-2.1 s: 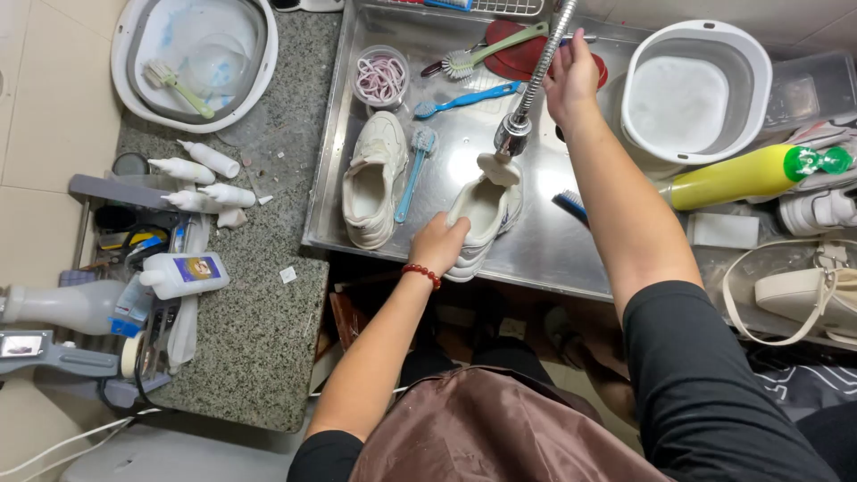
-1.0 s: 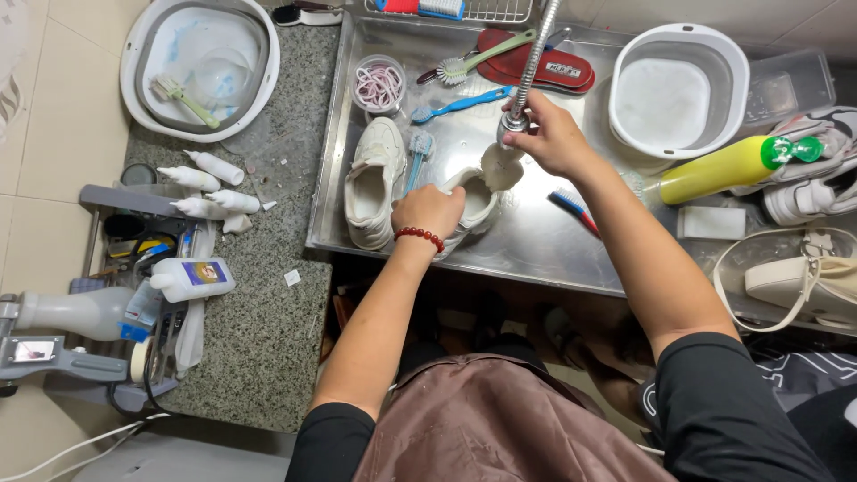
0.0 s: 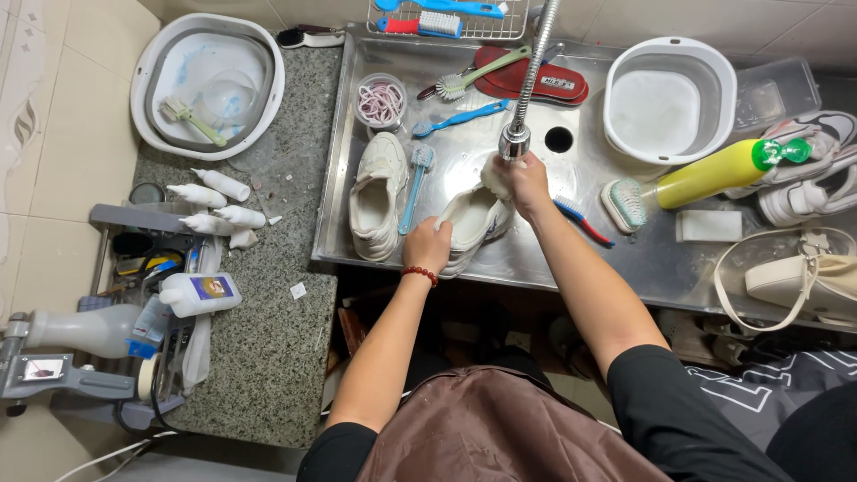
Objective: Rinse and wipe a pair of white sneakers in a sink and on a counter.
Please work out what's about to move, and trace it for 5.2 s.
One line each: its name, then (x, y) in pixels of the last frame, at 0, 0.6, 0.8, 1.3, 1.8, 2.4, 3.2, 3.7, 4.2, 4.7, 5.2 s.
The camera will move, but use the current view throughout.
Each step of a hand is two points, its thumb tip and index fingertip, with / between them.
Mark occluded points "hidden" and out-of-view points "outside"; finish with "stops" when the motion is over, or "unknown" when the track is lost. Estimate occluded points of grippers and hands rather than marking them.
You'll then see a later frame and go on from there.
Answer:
white sneaker with blue logo: (474, 218) (474, 217) (479, 217) (476, 221) (496, 207) (485, 155) (500, 156) (537, 168) (538, 168) (543, 172) (538, 160)
left hand: (446, 222)/(444, 225) (437, 217)/(440, 218) (435, 216)/(438, 217) (441, 227)/(446, 218) (477, 203)/(464, 211) (489, 191)/(456, 150) (489, 184)/(479, 147) (506, 178)/(498, 174) (507, 194)/(502, 186) (496, 180)/(501, 176) (513, 197)/(517, 199)
right hand: (504, 160)/(500, 156) (491, 188)/(503, 157) (514, 160)/(516, 153) (508, 150)/(501, 153) (535, 150)/(556, 140) (507, 179)/(498, 187) (523, 179)/(516, 186) (548, 182)/(536, 198) (553, 183)/(540, 176) (566, 179)/(543, 178) (554, 175)/(537, 168)

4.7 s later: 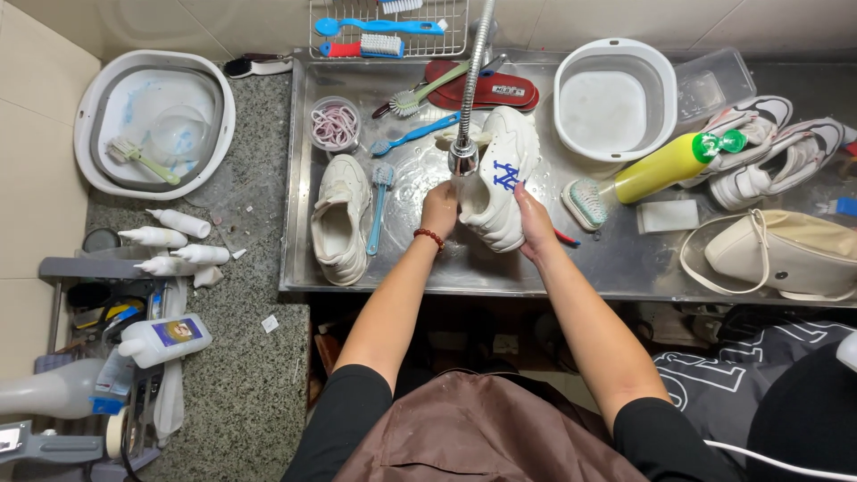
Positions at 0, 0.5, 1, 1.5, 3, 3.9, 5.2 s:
white sneaker with blue logo: (499, 178) (493, 168) (447, 149) (443, 162) (435, 178) (464, 187) (499, 193)
left hand: (456, 191)/(461, 186) (473, 206)/(478, 207) (457, 208)/(432, 184) (455, 211)/(416, 175) (421, 198)/(416, 194) (396, 199)/(418, 199) (453, 212)/(443, 204)
right hand: (521, 184)/(500, 184) (510, 181)/(494, 175) (465, 204)/(464, 190) (451, 212)/(448, 213) (452, 205)/(449, 197) (515, 151)/(510, 149) (528, 136)/(532, 132)

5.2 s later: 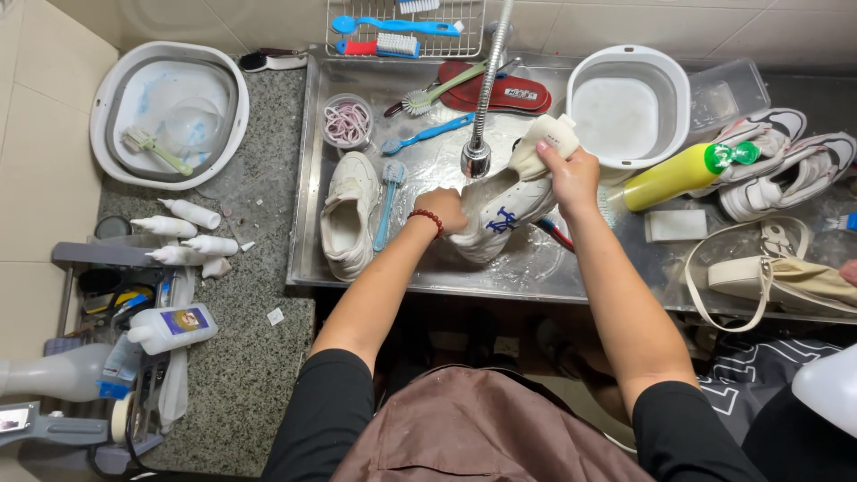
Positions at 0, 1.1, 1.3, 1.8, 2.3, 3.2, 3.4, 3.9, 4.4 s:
white sneaker with blue logo: (512, 197) (462, 199) (465, 207) (455, 209) (457, 215) (453, 214) (460, 220) (479, 223) (444, 188)
left hand: (464, 214)/(454, 205) (462, 211)/(435, 187) (445, 193)/(407, 180) (443, 194)/(456, 199) (446, 202)/(452, 206) (448, 208)/(436, 191) (456, 209)/(445, 190) (474, 215)/(464, 196) (440, 179)/(431, 167)
right hand: (543, 141)/(547, 138) (483, 192)/(487, 196) (484, 195)/(487, 198) (473, 219)/(477, 214) (448, 210)/(450, 210) (472, 205)/(456, 200) (482, 208)/(464, 199) (510, 206)/(497, 206) (461, 210)/(477, 221)

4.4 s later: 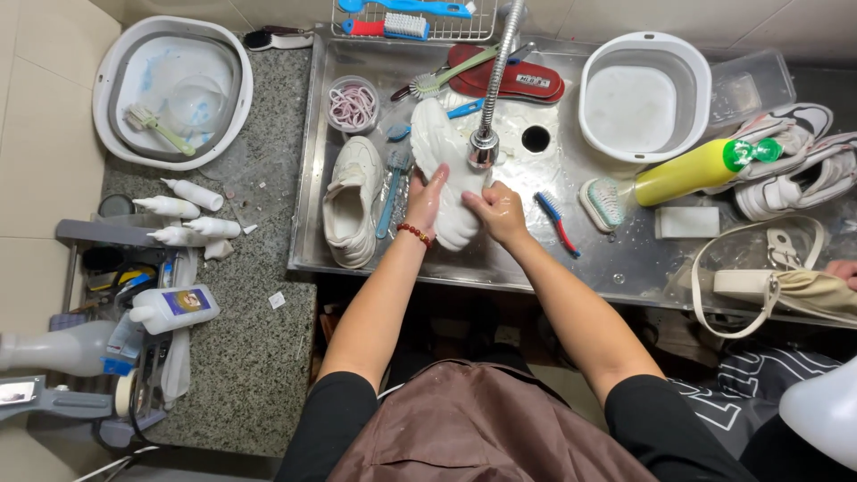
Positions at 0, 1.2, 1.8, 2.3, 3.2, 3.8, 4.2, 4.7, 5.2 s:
white sneaker with blue logo: (449, 174) (432, 161) (426, 119) (424, 76) (483, 153) (497, 136) (485, 143) (420, 142) (435, 133)
chrome faucet lever: (522, 51) (522, 51) (532, 57) (515, 71) stops
left hand: (445, 165)/(437, 152) (432, 168)/(404, 142) (434, 160)/(388, 99) (428, 139)/(386, 55) (462, 195)/(474, 132) (466, 172)/(494, 100) (464, 184)/(485, 112) (443, 175)/(365, 107) (376, 128)/(411, 146)
right hand: (466, 198)/(482, 209) (469, 196)/(468, 204) (524, 89)/(529, 43) (493, 173)/(503, 154) (468, 196)/(478, 148) (489, 160)/(489, 142) (483, 154)/(483, 141) (480, 188)/(473, 184) (475, 105)/(429, 103)

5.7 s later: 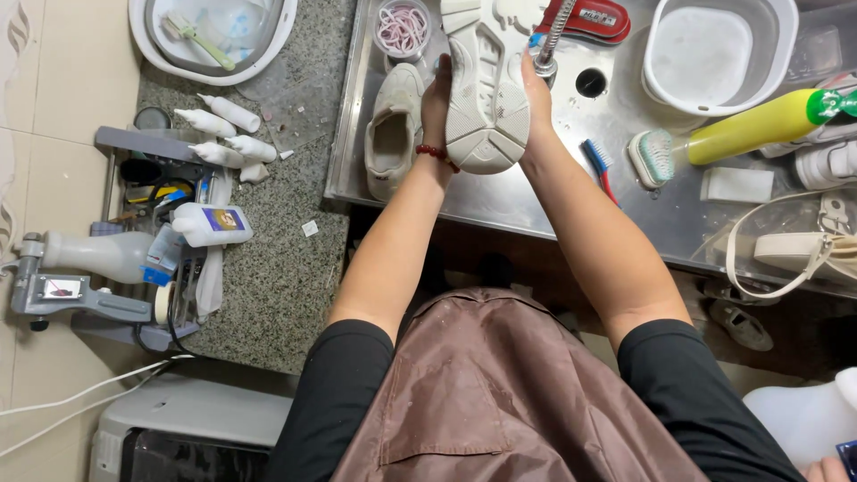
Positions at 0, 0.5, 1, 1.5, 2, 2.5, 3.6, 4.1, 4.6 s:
white sneaker with blue logo: (487, 74) (485, 50) (500, 67) (497, 132) (491, 116) (484, 120) (574, 117) (603, 127) (533, 144)
left hand: (440, 54)/(474, 61) (434, 76)/(463, 67) (443, 73)/(469, 65) (457, 114)/(474, 111) (448, 104)/(471, 100) (443, 102)/(456, 99) (522, 166)/(510, 89) (559, 155)/(546, 91) (537, 172)/(507, 132)
right hand: (530, 49)/(498, 52) (528, 64)/(498, 54) (522, 76)/(503, 63) (522, 122)/(507, 120) (523, 109)/(510, 111) (524, 100)/(504, 106) (551, 134)/(549, 115) (566, 96)/(569, 65) (593, 158)/(595, 120)

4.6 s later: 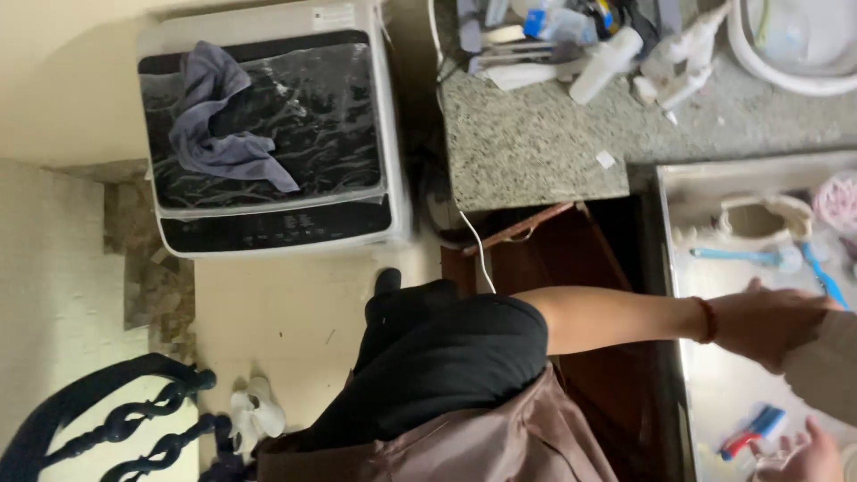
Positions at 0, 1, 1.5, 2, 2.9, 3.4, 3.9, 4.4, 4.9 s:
white sneaker with blue logo: (825, 368) (144, 148) (179, 94) (180, 67) (254, 134) (277, 192) (250, 165) (208, 30) (148, 58)
gray-blue cloth: (217, 127) (228, 127) (303, 175) (198, 70) (315, 209) (337, 141) (249, 130) (242, 82) (257, 153)
left hand: (782, 377)/(829, 340) (139, 173)/(144, 139) (178, 120)/(200, 97) (222, 111)/(193, 83) (232, 143)/(268, 137) (238, 180)/(279, 165) (233, 163)/(255, 139) (221, 141)/(206, 104) (107, 97)/(149, 69)
right hand: (811, 426)/(844, 417) (232, 120)/(240, 121) (338, 163)/(330, 142) (168, 126)/(166, 52) (310, 226)/(311, 192) (317, 129)/(314, 103) (239, 189)/(242, 175) (175, 144)/(186, 115) (244, 217)/(230, 201)

